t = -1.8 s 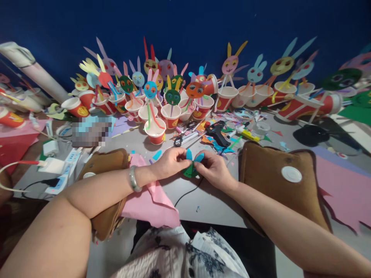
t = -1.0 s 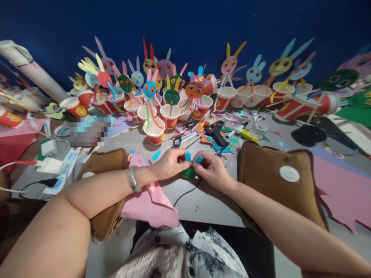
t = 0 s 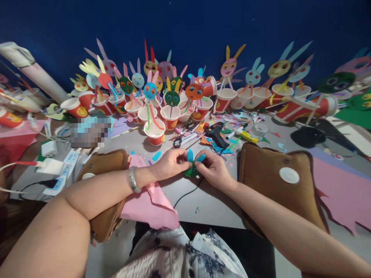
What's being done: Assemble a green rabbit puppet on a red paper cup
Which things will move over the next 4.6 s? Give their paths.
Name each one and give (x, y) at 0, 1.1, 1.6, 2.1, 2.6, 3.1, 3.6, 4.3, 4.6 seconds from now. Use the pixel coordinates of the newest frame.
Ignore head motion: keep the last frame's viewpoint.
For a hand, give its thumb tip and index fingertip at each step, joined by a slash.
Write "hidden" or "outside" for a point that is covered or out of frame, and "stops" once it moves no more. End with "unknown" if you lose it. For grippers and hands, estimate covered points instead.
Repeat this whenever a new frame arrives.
left hand: (193, 165)/(188, 163) (187, 159)/(185, 159) (188, 159)/(185, 158) (186, 157)/(185, 158) (186, 158)/(184, 159) (190, 161)/(187, 161) (190, 161)/(185, 162) (189, 164)/(184, 165) (190, 164)/(185, 165)

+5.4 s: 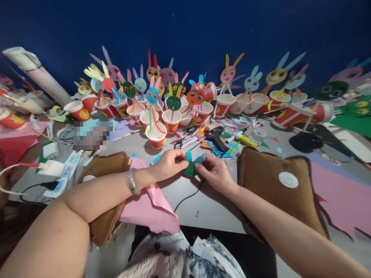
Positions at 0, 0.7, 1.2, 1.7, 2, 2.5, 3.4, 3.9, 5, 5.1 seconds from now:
green paper rabbit head with blue ears: (190, 169) (188, 176) stops
pink paper sheet: (150, 205) (150, 205) (150, 205) (151, 208) (149, 207) (144, 197) (145, 208) (148, 207) (147, 214) (147, 215)
left hand: (190, 164)/(184, 165) (185, 149)/(184, 149) (197, 164)/(190, 171) (171, 203)/(168, 199) (153, 202)/(147, 204) (145, 209)/(148, 199) (147, 194)/(148, 192) (158, 190)/(157, 183) (153, 202)/(154, 191) (151, 205)/(151, 196)
right hand: (195, 164)/(198, 167) (194, 169)/(199, 173) (199, 161)/(201, 159) (202, 158)/(202, 158) (202, 157)/(202, 157) (203, 159)/(203, 159) (201, 162)/(201, 162) stops

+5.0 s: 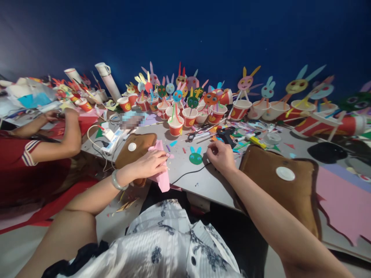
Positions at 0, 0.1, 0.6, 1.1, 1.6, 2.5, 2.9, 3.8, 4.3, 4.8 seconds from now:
red paper cup with green and red strips: (176, 127) (176, 127) (176, 127) (177, 126) (177, 125) (178, 125) (181, 128) (187, 136) (186, 138) (185, 141)
pink paper sheet: (162, 175) (162, 174) (161, 161) stops
left hand: (167, 167)/(169, 163) (166, 167)/(166, 165) (175, 137)/(163, 136) (183, 127)/(173, 115) (182, 127)/(173, 115) (181, 126)/(176, 115) unknown
right hand: (209, 149)/(208, 149) (209, 149)/(208, 150) (210, 149)/(209, 149) (209, 149)/(209, 150) (208, 149)/(208, 150) (210, 149)/(209, 150) (197, 149)/(202, 143) (183, 140)/(188, 131) (181, 143)/(185, 132) (181, 146)/(185, 136)

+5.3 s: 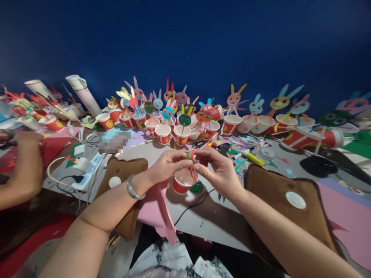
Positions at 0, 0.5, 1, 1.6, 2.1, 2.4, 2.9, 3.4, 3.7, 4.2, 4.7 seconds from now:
red paper cup with green and red strips: (184, 181) (184, 186) (183, 188) (183, 192) (184, 194) (182, 195) (181, 196) stops
left hand: (196, 162)/(195, 165) (201, 172)/(194, 177) (197, 170)/(192, 173) (196, 167)/(190, 169) (193, 164)/(188, 167) (193, 165)/(187, 167) (190, 165)/(187, 167) stops
right hand: (192, 164)/(193, 155) (193, 164)/(197, 167) (192, 165)/(195, 167) (190, 162)/(195, 164) (189, 165)/(195, 169) (187, 166)/(194, 171) (187, 167)/(193, 172) stops

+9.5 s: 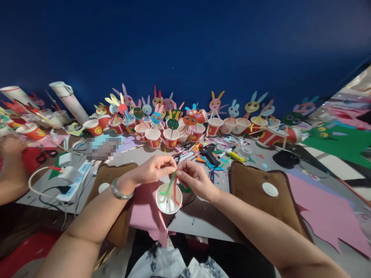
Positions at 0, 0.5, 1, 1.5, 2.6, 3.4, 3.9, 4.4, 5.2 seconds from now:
red paper cup with green and red strips: (169, 198) (171, 196) (169, 195) (168, 196) (168, 196) (169, 195) (169, 198) (165, 193) (167, 188)
left hand: (176, 169)/(174, 171) (177, 171)/(175, 169) (180, 176)/(174, 172) (178, 175)/(173, 172) (179, 177)/(174, 174) (179, 175)/(176, 173) (183, 180)/(173, 177) (177, 174)/(170, 173) (176, 171)/(168, 170)
right hand: (176, 170)/(178, 173) (176, 169)/(179, 170) (175, 168)/(180, 171) (174, 169)/(180, 172) (175, 170)/(180, 172) (176, 168)/(181, 170) (176, 168)/(181, 171) (173, 208)/(175, 153) (165, 200)/(177, 153)

